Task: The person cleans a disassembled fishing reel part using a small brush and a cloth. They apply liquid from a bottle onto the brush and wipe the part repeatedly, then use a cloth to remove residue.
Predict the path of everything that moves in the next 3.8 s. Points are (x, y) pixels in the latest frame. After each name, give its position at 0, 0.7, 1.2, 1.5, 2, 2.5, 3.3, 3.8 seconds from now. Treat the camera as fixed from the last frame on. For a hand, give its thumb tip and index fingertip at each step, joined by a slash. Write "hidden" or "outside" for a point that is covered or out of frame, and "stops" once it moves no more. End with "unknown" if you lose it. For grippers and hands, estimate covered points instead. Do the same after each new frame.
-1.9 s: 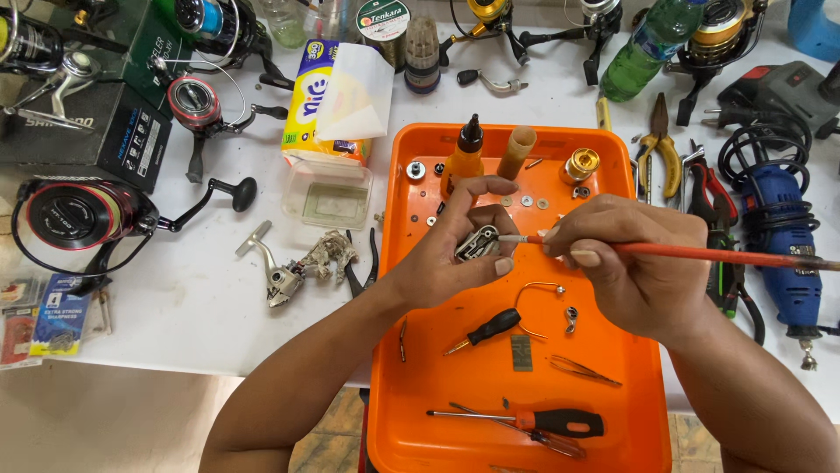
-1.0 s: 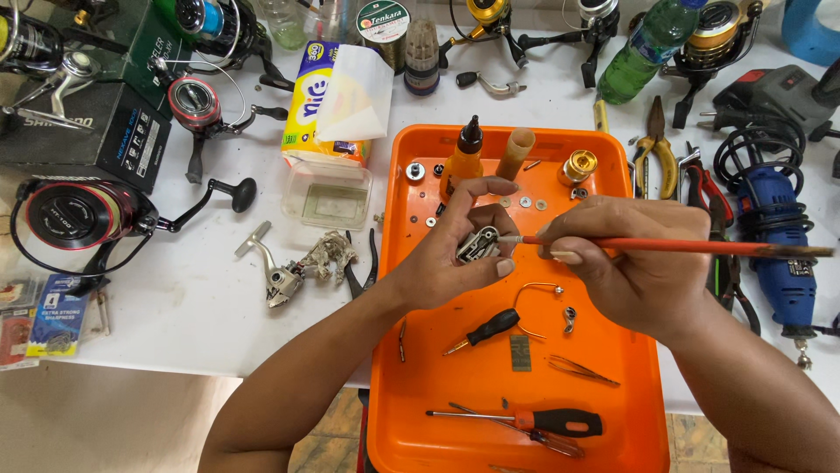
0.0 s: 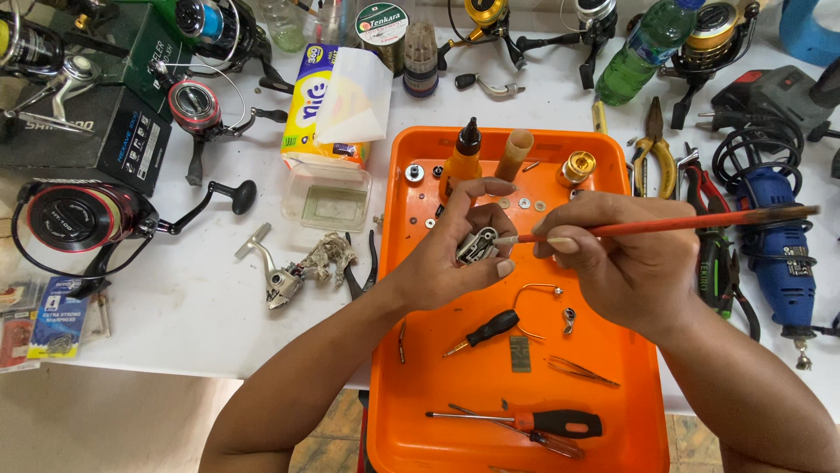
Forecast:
thin red-handled brush: (659, 226) (676, 145) (635, 135) (621, 146) (602, 156) (603, 159) (608, 165) (608, 165)
silver reel rotor: (478, 246) (477, 242) (469, 236) (467, 235) (470, 235) (471, 233) (398, 178) (398, 180)
left hand: (509, 261)/(512, 197) (508, 259)/(510, 197) (499, 250)/(501, 187) (500, 245)/(496, 183) (504, 246)/(498, 185) (506, 244)/(496, 187) (352, 140)/(406, 127) (346, 142)/(400, 120)
right hand: (561, 237)/(548, 230) (635, 132)/(627, 120) (628, 142)/(609, 133) (613, 152)/(632, 119) (595, 156)/(613, 153) (602, 156)/(618, 153) (532, 201)/(545, 195) (461, 222)/(450, 219)

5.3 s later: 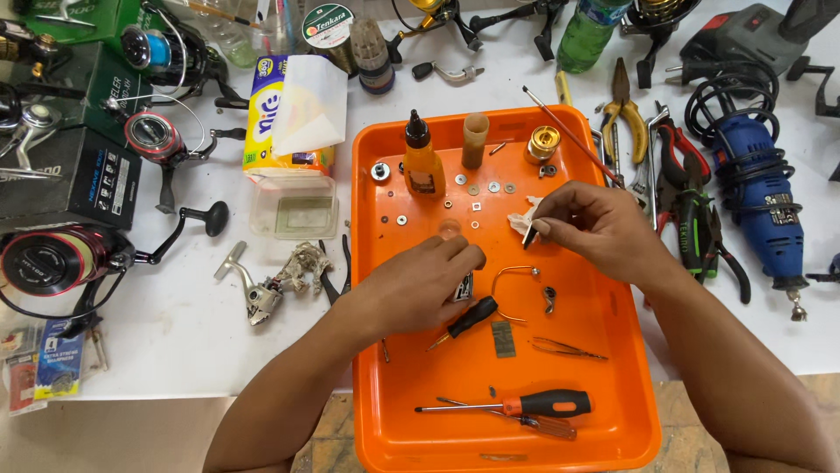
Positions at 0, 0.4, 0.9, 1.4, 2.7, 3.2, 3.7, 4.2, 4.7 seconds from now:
small black reel part: (530, 235) (524, 238) (522, 262) (514, 239) (458, 225) hidden hidden hidden hidden
crumpled white tissue cloth: (526, 218) (526, 218) (526, 218) (526, 218) (534, 226) (488, 232) (471, 267) (451, 253) (440, 235)
left hand: (467, 304)/(475, 266) (475, 308)/(471, 270) (482, 306)/(462, 273) (474, 302)/(471, 247) (457, 234)/(462, 212) (475, 235)/(475, 225) (498, 263)/(492, 182) (454, 245)/(452, 226) (436, 219)/(453, 218)
right hand: (539, 227)/(534, 217) (533, 229)/(527, 220) (530, 254)/(525, 245) (519, 227)/(519, 224) (550, 235)/(540, 213) (504, 228)/(491, 222) (467, 243)/(454, 245) (483, 257)/(452, 246) (461, 245)/(463, 203)

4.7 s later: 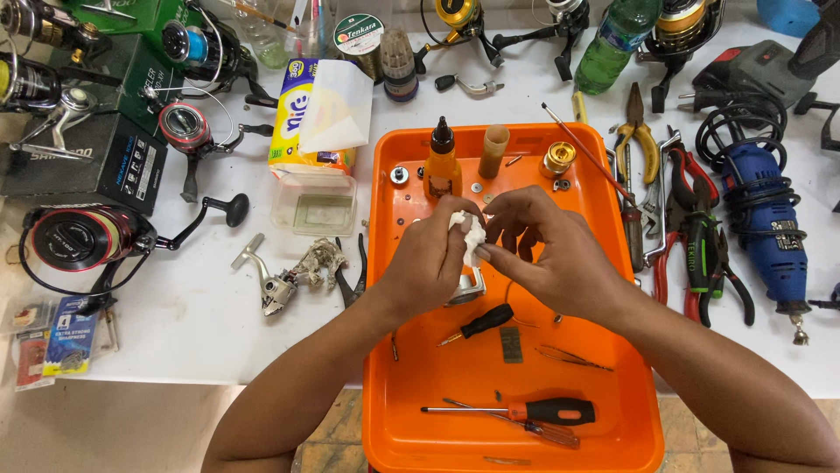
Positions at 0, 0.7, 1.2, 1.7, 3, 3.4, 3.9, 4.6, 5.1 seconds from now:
small black reel part: hidden hidden (504, 203) (495, 224) hidden hidden hidden (509, 237) hidden
crumpled white tissue cloth: (469, 235) (475, 242) (501, 214) (507, 235) (517, 223) (514, 234) (515, 238) (533, 234) (531, 235)
left hand: (461, 223)/(476, 223) (460, 220)/(494, 253) (501, 251)/(482, 186) (495, 236)/(488, 224) (482, 242)/(503, 215) (483, 251)/(506, 225) (491, 258)/(506, 224) (495, 242)/(502, 228) (497, 248)/(506, 238)
right hand: (482, 249)/(487, 209) (472, 251)/(472, 217) (517, 209)/(509, 206) (507, 233)/(500, 218) (523, 228)/(516, 212) (514, 240)/(513, 228) (510, 243)/(520, 224) (526, 236)/(514, 249) (520, 237)/(518, 259)

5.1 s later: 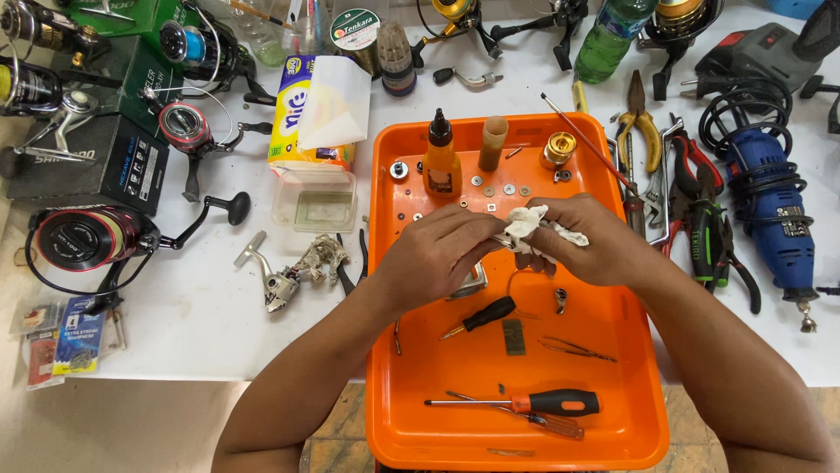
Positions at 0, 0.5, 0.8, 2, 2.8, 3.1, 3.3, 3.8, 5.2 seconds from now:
small black reel part: hidden hidden hidden hidden (495, 226) (497, 222) (498, 224) (507, 243) (494, 229)
crumpled white tissue cloth: (530, 226) (526, 228) (523, 239) (526, 255) (518, 220) (519, 215) (523, 215) (524, 222) (529, 227)
left hand: (497, 240)/(506, 230) (499, 237)/(505, 227) (516, 268)/(523, 207) (499, 258)/(479, 253) (497, 233)/(490, 216) (493, 223)/(497, 199) (500, 237)/(502, 197) (503, 243)/(511, 208) (499, 234)/(495, 226)
right hand: (520, 229)/(519, 251) (522, 232)/(516, 238) (518, 235)/(513, 238) (500, 259)/(503, 257) (518, 223)/(506, 241) (515, 229)/(509, 236) (515, 236)/(514, 238) (516, 223)/(510, 252) (519, 227)/(520, 226)

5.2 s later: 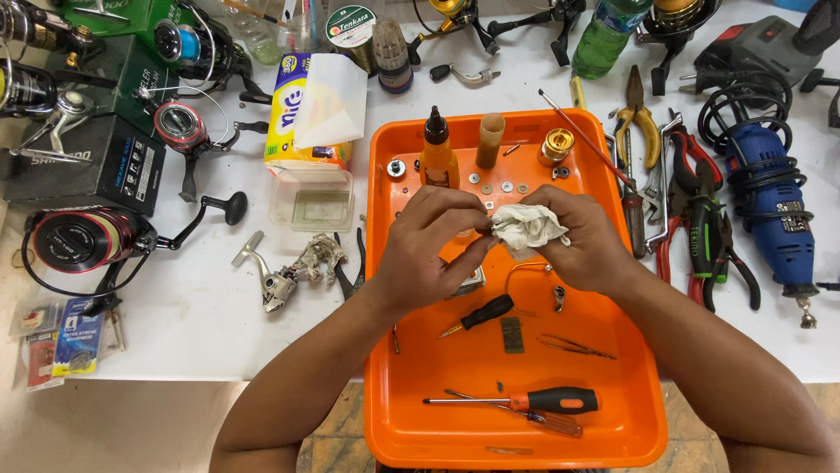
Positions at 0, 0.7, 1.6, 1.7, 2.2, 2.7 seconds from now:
left hand: (495, 233)/(491, 225) (488, 220)/(483, 225) (491, 222)/(477, 237) (500, 230)/(490, 232) (491, 226)/(494, 221) (491, 234)/(490, 232)
right hand: (517, 226)/(517, 224) (507, 224)/(512, 224) (501, 225)/(513, 237) (505, 212)/(522, 238) (508, 227)/(521, 209) (500, 238)/(507, 228)

